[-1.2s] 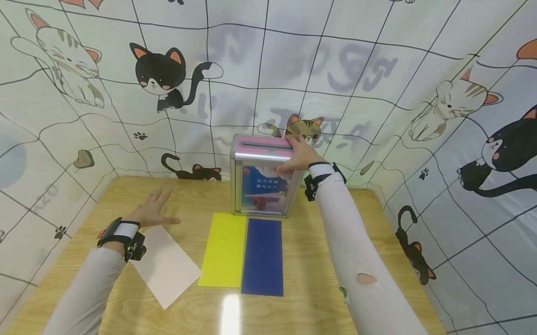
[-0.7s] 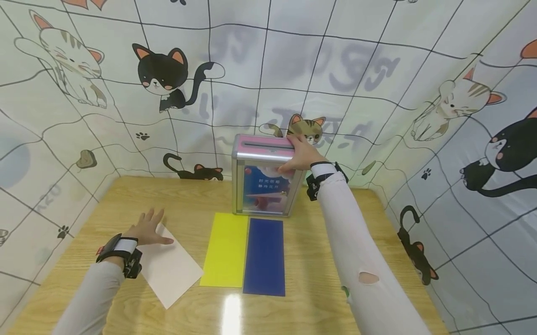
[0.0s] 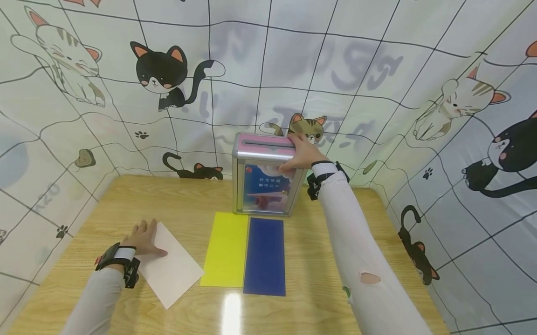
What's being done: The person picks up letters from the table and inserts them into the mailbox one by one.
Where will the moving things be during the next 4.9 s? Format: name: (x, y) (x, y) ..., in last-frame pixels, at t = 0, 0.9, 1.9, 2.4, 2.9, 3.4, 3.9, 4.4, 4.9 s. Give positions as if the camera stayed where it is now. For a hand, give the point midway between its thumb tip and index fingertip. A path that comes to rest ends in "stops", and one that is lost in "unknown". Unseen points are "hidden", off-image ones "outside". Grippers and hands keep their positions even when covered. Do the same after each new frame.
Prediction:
pale pink envelope: (167, 263) (166, 263) (162, 224) (173, 208) (192, 188) (197, 161) (196, 126) (197, 103) (208, 111)
left hand: (163, 237) (157, 238) (152, 189) (158, 175) (162, 166) (160, 160) (161, 141) (161, 123) (169, 112)

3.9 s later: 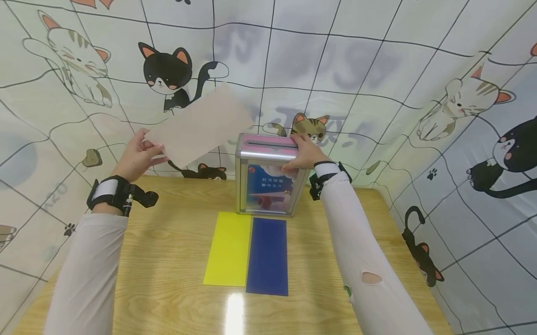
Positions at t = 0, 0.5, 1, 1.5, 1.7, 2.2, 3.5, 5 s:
pale pink envelope: (201, 126) (201, 102) (212, 111) (222, 119) (227, 117) (232, 114) (245, 108) (260, 117)
left hand: (166, 140) (166, 122) (175, 111) (184, 103) (190, 99) (198, 90) (229, 74) (259, 85)

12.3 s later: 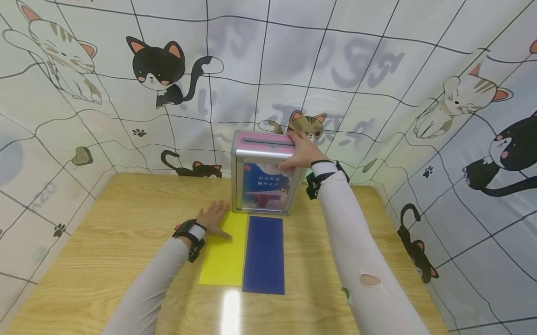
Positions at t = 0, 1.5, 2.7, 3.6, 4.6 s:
yellow envelope: (224, 248) (220, 253) (218, 244) (234, 210) (233, 146)
left hand: (233, 221) (231, 228) (217, 206) (219, 189) (200, 150)

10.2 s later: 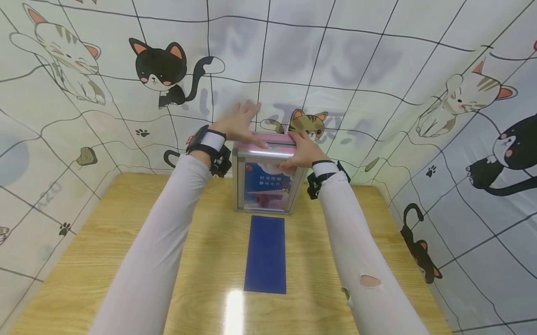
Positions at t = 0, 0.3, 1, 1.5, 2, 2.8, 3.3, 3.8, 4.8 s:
dark blue envelope: (266, 253) (266, 253) (266, 253) (266, 253) (266, 253) (266, 253) (266, 257) (266, 258) (267, 231)
left hand: (266, 124) (266, 145) stops
right hand: (287, 149) (287, 149) (293, 145) (305, 172) (288, 213) (280, 230) (280, 233) (285, 229) (298, 205)

